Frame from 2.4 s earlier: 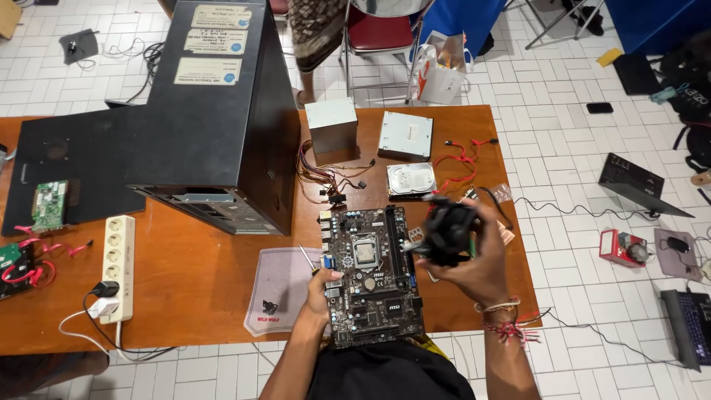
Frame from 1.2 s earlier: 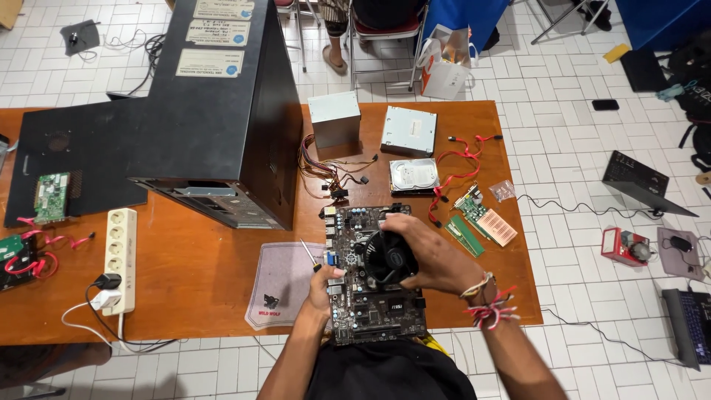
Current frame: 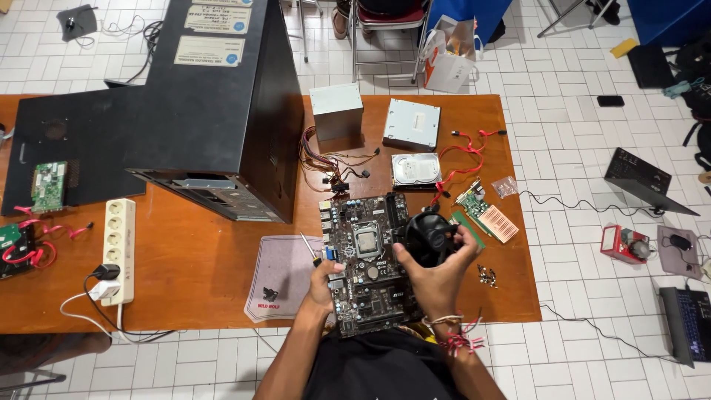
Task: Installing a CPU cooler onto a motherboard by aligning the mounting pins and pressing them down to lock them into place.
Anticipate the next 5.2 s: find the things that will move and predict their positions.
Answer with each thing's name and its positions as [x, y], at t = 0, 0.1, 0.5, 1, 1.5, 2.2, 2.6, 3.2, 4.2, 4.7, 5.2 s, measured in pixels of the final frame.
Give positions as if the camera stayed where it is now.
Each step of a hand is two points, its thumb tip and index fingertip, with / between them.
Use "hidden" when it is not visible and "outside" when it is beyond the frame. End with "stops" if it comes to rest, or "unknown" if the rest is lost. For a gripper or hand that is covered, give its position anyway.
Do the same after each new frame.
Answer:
black MSI motherboard: [370, 264] [371, 263] [374, 254] [380, 252] [372, 254] [375, 259] [378, 261] [382, 263] [379, 263] [381, 270] [386, 274]
black CPU cooler fan: [429, 238] [421, 239] [395, 227] [384, 224] [372, 228] [374, 235] [376, 236] [379, 234] [382, 236] [402, 244] [398, 249]
left hand: [339, 263]/[331, 271] [336, 262]/[327, 270] [355, 264]/[352, 272] [365, 283]/[375, 268] [351, 270]/[364, 257] [348, 246]/[357, 256] [350, 249]/[354, 260] [353, 247]/[355, 260] [352, 255]/[361, 263] [351, 254]/[363, 263] [355, 256]/[359, 267]
right hand: [395, 249]/[462, 227] [387, 249]/[454, 227] [360, 235]/[426, 216] [351, 234]/[412, 214] [365, 264]/[401, 219] [396, 254]/[397, 224] [397, 256]/[401, 228] [396, 240]/[412, 208] [364, 260]/[402, 199] [401, 278]/[402, 203] [419, 281]/[382, 221]

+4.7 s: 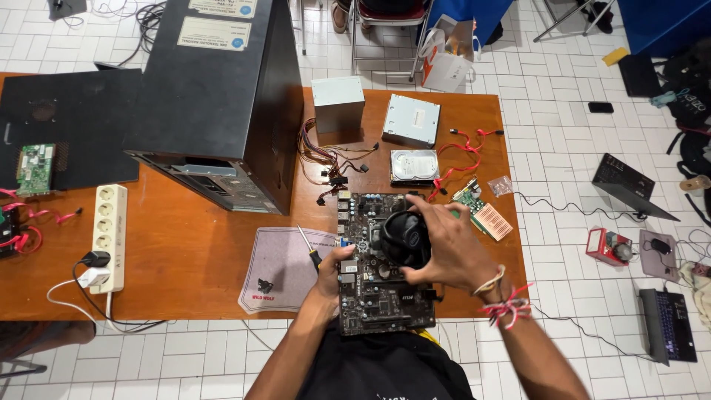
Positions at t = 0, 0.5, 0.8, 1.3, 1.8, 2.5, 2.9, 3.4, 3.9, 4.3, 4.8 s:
black CPU cooler fan: [405, 238] [401, 243] [393, 243] [388, 240] [382, 236] [385, 240] [382, 236] [384, 238] [384, 239] [393, 230] [388, 224]
left hand: [354, 246]/[366, 255] [359, 249]/[363, 259] [362, 243]/[365, 256] [367, 239]/[362, 252] [352, 241]/[352, 254] [348, 251]/[360, 253] [348, 248]/[358, 252] [346, 254]/[360, 258] [346, 254]/[355, 262] [361, 255]/[372, 261] [347, 246]/[384, 241]
right hand: [404, 272]/[407, 197] [421, 275]/[387, 215] [414, 273]/[377, 215] [408, 269]/[371, 214] [412, 237]/[429, 208] [406, 254]/[416, 230] [435, 251]/[439, 234] [426, 260]/[426, 243] [434, 249]/[434, 234] [371, 251]/[419, 214] [362, 234]/[407, 203]

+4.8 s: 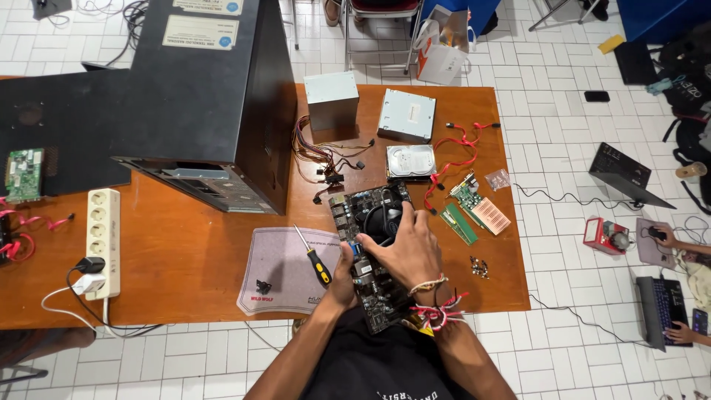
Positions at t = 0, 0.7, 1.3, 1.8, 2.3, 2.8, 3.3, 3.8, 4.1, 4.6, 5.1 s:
black CPU cooler fan: [387, 224] [407, 214] [394, 238] [389, 238] [378, 235] [384, 234] [380, 236] [379, 241] [370, 232] [371, 233] [374, 225]
left hand: [345, 248]/[382, 242] [346, 210]/[363, 229] [349, 223]/[379, 229] [351, 229]/[381, 233] [337, 236]/[364, 231] [353, 231]/[370, 230] [389, 245]/[351, 226] [389, 247]/[352, 231] [372, 235]/[344, 217] [376, 237]/[345, 218] [375, 228]/[347, 213]
right hand: [360, 236]/[405, 202] [383, 230]/[416, 195] [392, 269]/[376, 210] [388, 272]/[374, 212] [419, 220]/[440, 175] [396, 235]/[400, 228] [386, 242]/[403, 233] [386, 247]/[405, 230] [388, 264]/[400, 218] [388, 258]/[400, 219] [393, 258]/[407, 245]

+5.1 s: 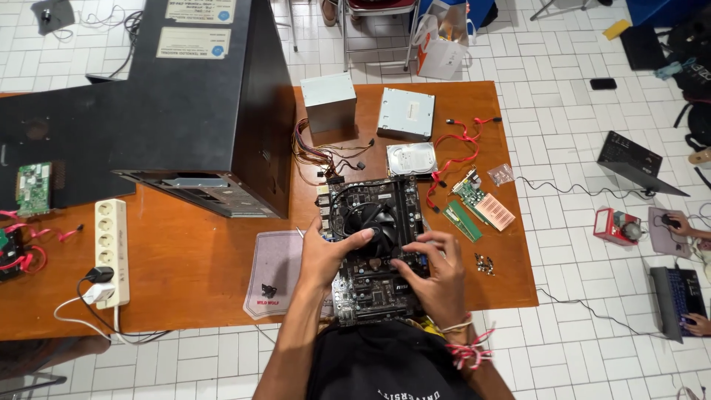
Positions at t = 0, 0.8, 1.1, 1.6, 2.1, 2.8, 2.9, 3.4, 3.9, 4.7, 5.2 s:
black MSI motherboard: [374, 251] [378, 248] [380, 248] [381, 250] [379, 257] [383, 270] [384, 271] [383, 278] [383, 278] [388, 281] [381, 272]
black CPU cooler fan: [372, 229] [377, 227] [379, 226] [378, 228] [375, 235] [383, 249] [384, 251] [384, 260] [379, 257] [389, 268] [382, 257]
left hand: [372, 233]/[345, 218] [374, 231]/[346, 217] [384, 227]/[353, 216] [381, 231]/[352, 217] [364, 240]/[339, 222] [388, 259]/[353, 228] [387, 260]/[350, 228] [402, 269]/[356, 230] [380, 265]/[354, 233] [389, 277]/[335, 233] [394, 267]/[354, 228]
right hand: [393, 261]/[406, 248] [397, 253]/[409, 249] [399, 251]/[410, 246] [403, 253]/[407, 245] [400, 265]/[401, 252] [418, 220]/[429, 209] [413, 221]/[425, 209] [394, 231]/[409, 219] [411, 231]/[399, 233] [420, 242]/[411, 231] [398, 226]/[406, 220]

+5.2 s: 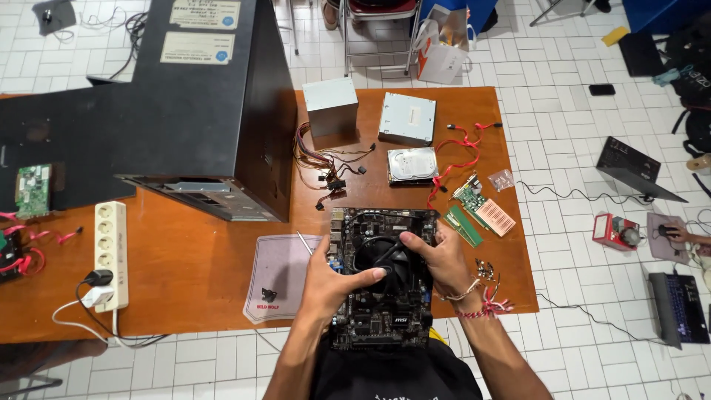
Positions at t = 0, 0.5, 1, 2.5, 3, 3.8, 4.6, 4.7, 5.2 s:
black CPU cooler fan: [383, 264] [383, 261] [382, 252] [382, 254] [382, 260] [392, 263] [394, 265] [392, 267] [384, 249]
left hand: [395, 275]/[355, 235] [398, 268]/[350, 234] [379, 258]/[352, 230] [364, 261]/[340, 234] [366, 270]/[342, 239] [383, 278]/[358, 248] [396, 268]/[369, 251] [379, 269]/[353, 254] [376, 257]/[348, 233]
right hand: [400, 233]/[408, 227] [395, 231]/[403, 232] [407, 233]/[407, 226] [410, 237]/[403, 228] [415, 237]/[399, 237] [367, 244]/[367, 227] [365, 246]/[366, 231] [363, 229]/[363, 213] [370, 220]/[372, 217]

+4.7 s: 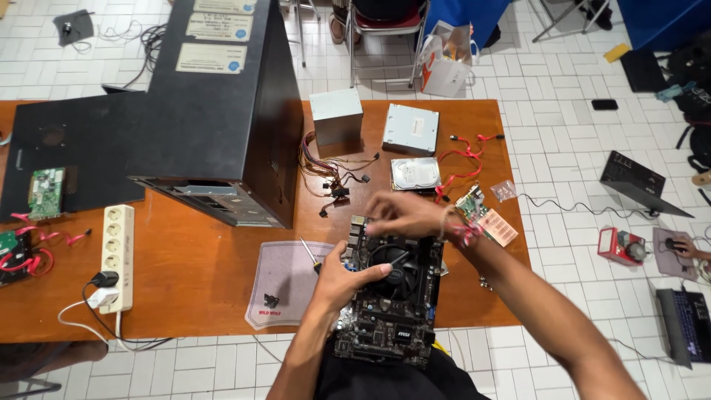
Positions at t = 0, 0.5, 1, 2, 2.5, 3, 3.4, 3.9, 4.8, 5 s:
black MSI motherboard: [391, 290] [388, 274] [389, 273] [388, 262] [392, 266] [392, 267] [392, 257] [392, 258] [382, 269] [381, 272]
black CPU cooler fan: [393, 270] [386, 252] [385, 250] [385, 239] [390, 245] [389, 245] [394, 230] [393, 231] [382, 248] [381, 252]
left hand: [381, 272]/[355, 257] [378, 259]/[351, 236] [388, 254]/[358, 236] [364, 248]/[343, 229] [378, 276]/[351, 223] [372, 273]/[352, 228] [365, 260]/[352, 217] [368, 257]/[366, 249] [363, 271]/[333, 229] [363, 267]/[338, 237]
right hand: [365, 232]/[366, 217] [372, 224]/[374, 221] [364, 233]/[367, 230] [426, 221]/[428, 208] [400, 238]/[409, 224] [400, 238]/[409, 226] [413, 220]/[417, 216] [411, 221]/[416, 218] [397, 234]/[405, 224] [394, 238]/[402, 226]

